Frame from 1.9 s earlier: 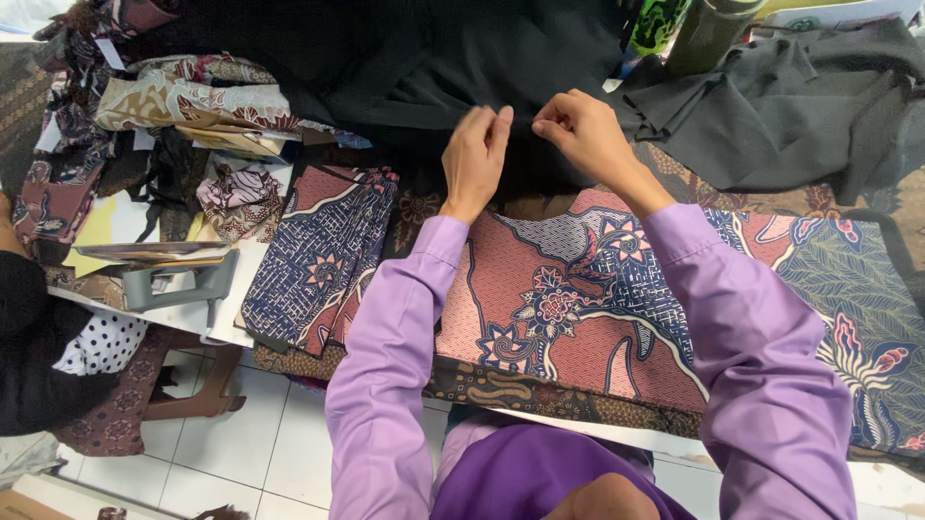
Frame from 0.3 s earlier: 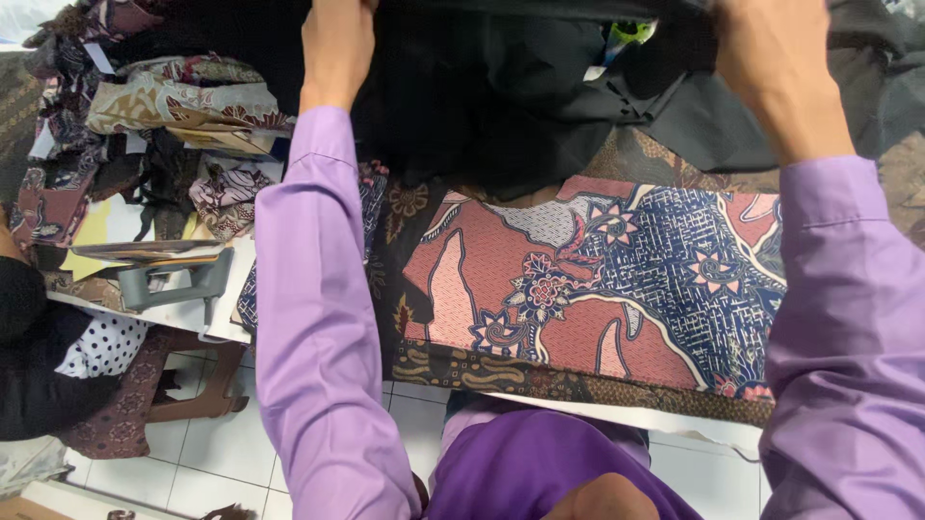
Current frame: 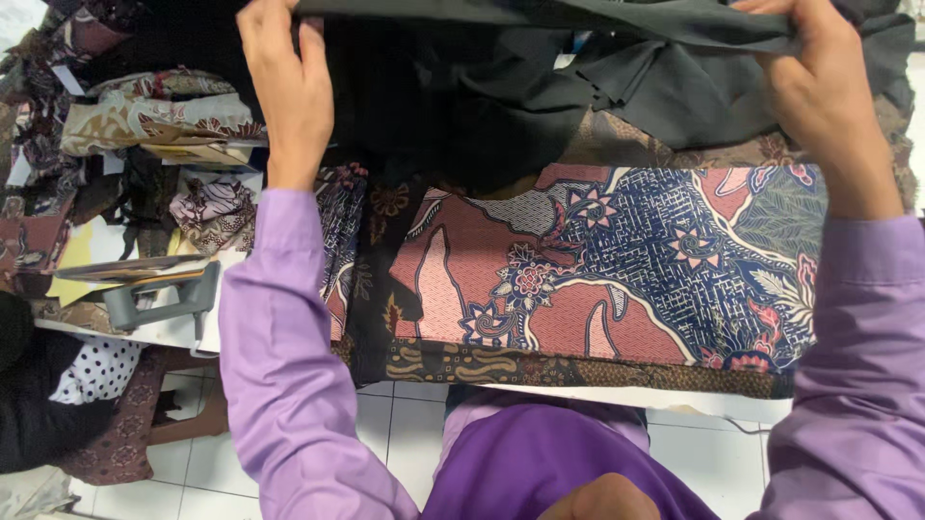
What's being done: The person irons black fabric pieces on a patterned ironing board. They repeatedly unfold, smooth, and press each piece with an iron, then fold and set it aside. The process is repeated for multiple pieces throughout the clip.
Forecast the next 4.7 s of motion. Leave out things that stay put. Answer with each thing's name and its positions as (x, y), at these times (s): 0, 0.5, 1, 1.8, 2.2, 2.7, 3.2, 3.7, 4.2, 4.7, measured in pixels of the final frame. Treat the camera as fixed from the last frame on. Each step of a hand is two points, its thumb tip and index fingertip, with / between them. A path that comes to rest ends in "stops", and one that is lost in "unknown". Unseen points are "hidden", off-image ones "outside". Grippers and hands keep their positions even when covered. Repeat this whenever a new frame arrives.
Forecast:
black fabric panel: (528, 29) (556, 274) (603, 283) (678, 298) (746, 187) (687, 234) (656, 266) (652, 277) (643, 269) (644, 265)
left hand: (311, 14)/(307, 13) (381, 186)/(385, 184) (553, 274)/(555, 256) (516, 287)/(529, 279) (450, 140)/(464, 138) (424, 260)/(415, 234) (436, 300)/(424, 295) (437, 318)/(412, 297) (490, 293)/(479, 269) (564, 193)/(574, 175)
right hand: (768, 48)/(759, 31) (815, 339)/(806, 319) (818, 308)/(804, 300) outside outside outside (904, 339)/outside (887, 347)/outside (864, 299)/(904, 291) (806, 199)/(809, 183)

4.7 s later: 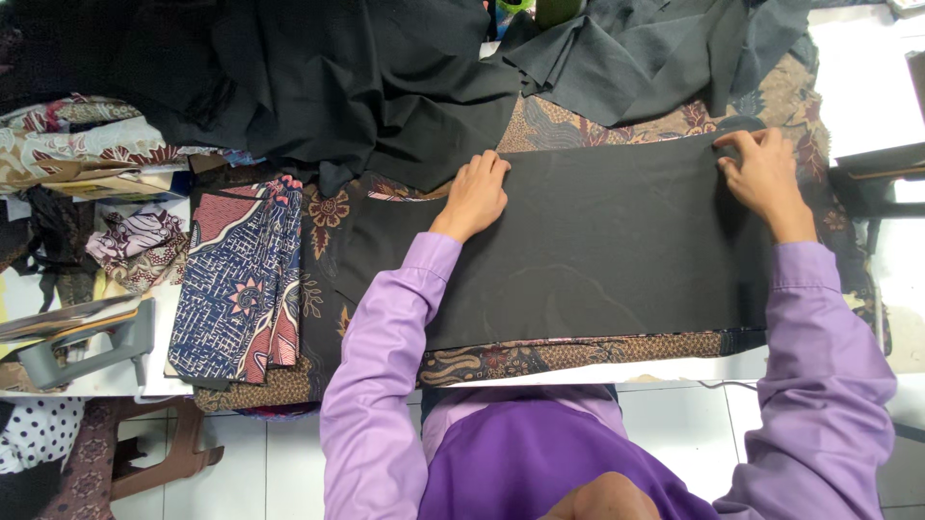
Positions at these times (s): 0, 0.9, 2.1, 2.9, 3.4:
black fabric panel: (585, 246) (577, 240) (564, 237) stops
left hand: (497, 188)/(503, 168) (497, 174)/(501, 162) (362, 222)/(367, 199) (457, 320)/(451, 289) (473, 326)/(468, 292)
right hand: (719, 164)/(720, 148) (713, 163)/(718, 145) (701, 163)/(710, 143) (702, 228)/(723, 198) (672, 276)/(683, 243)

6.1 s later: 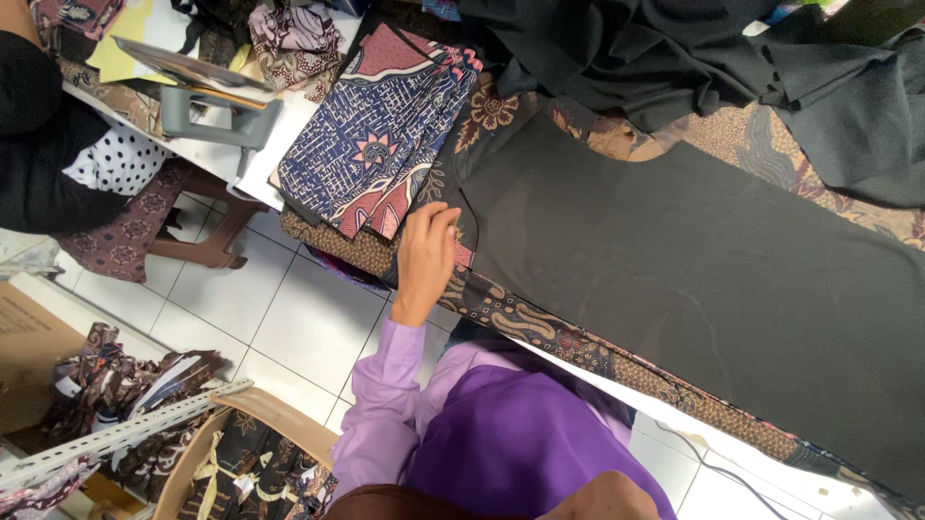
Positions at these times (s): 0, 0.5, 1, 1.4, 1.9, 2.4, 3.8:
gray corded iron: hidden (821, 255) (539, 142) (530, 134) (512, 160) (509, 165) (500, 234)
left hand: (456, 231)/(457, 212) (468, 235)/(463, 205) (474, 234)/(461, 189) (472, 231)/(459, 188) (471, 230)/(461, 190) (468, 231)/(459, 193) (414, 224)/(416, 212)

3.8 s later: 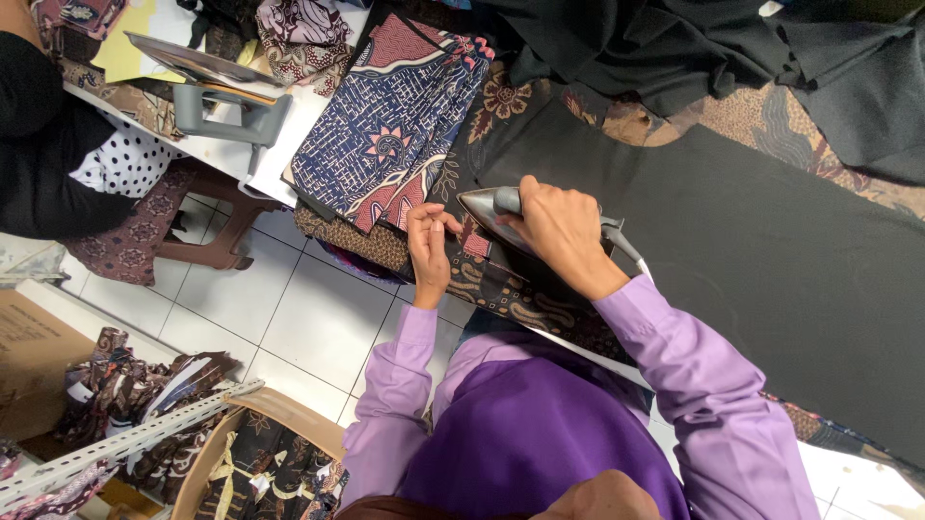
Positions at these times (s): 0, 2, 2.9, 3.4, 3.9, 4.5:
black fabric panel: (715, 260) (715, 260) (715, 260) (715, 260) (703, 263) (691, 241)
left hand: (436, 221)/(438, 209) (508, 256)/(498, 249) (489, 243)/(482, 245) (497, 237)/(489, 245) (501, 244)/(498, 242) (497, 246)/(495, 241)

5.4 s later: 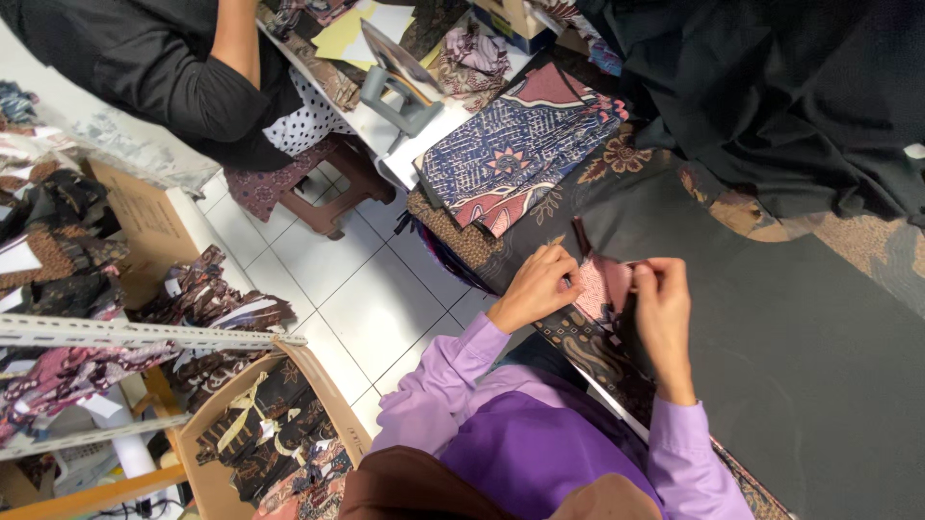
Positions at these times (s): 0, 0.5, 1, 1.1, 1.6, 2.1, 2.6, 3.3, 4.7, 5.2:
black fabric panel: (766, 339) outside outside outside hidden hidden hidden hidden hidden hidden
pink and navy batik panel: (607, 282) (889, 348) outside outside outside outside outside (896, 450) (536, 152) (535, 148)
left hand: (580, 288)/(571, 281) (584, 289)/(602, 254) (692, 352)/(719, 323) (715, 383)/(752, 359) (826, 460)/(840, 445) (885, 510)/outside (826, 481)/(864, 469) (840, 517)/outside (532, 169)/(549, 151) (552, 180)/(559, 150)
right hand: (644, 263)/(645, 263) outside outside outside outside outside outside outside (814, 465)/(827, 461) (811, 460)/(821, 458)

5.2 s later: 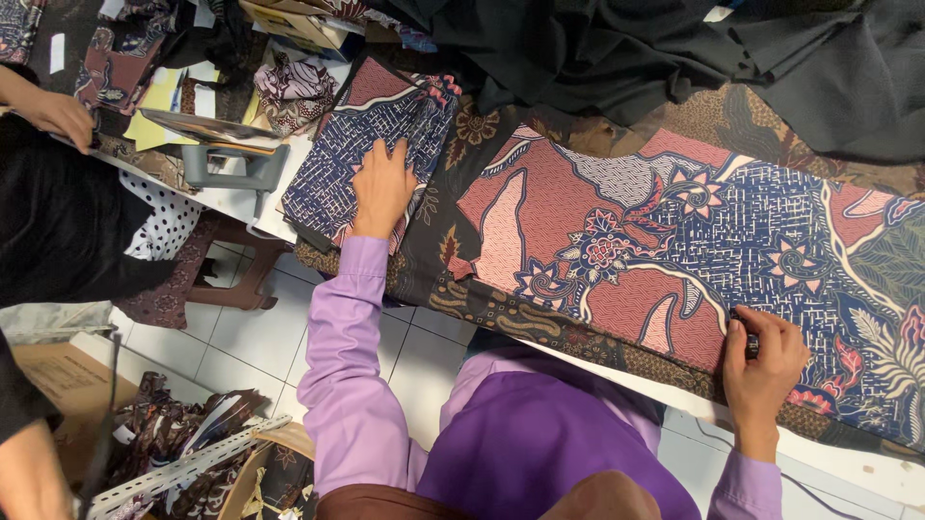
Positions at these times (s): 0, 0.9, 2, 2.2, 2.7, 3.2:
left hand: (410, 171)/(401, 140) (443, 157)/(415, 123) (644, 231)/(650, 181) (611, 213)/(603, 159) (657, 287)/(661, 224) (525, 176)/(506, 139)
right hand: (733, 322)/(740, 316) (739, 322)/(743, 313) (666, 222)/(687, 180) (715, 215)/(750, 173) (696, 295)/(746, 251) (835, 312)/(906, 294)

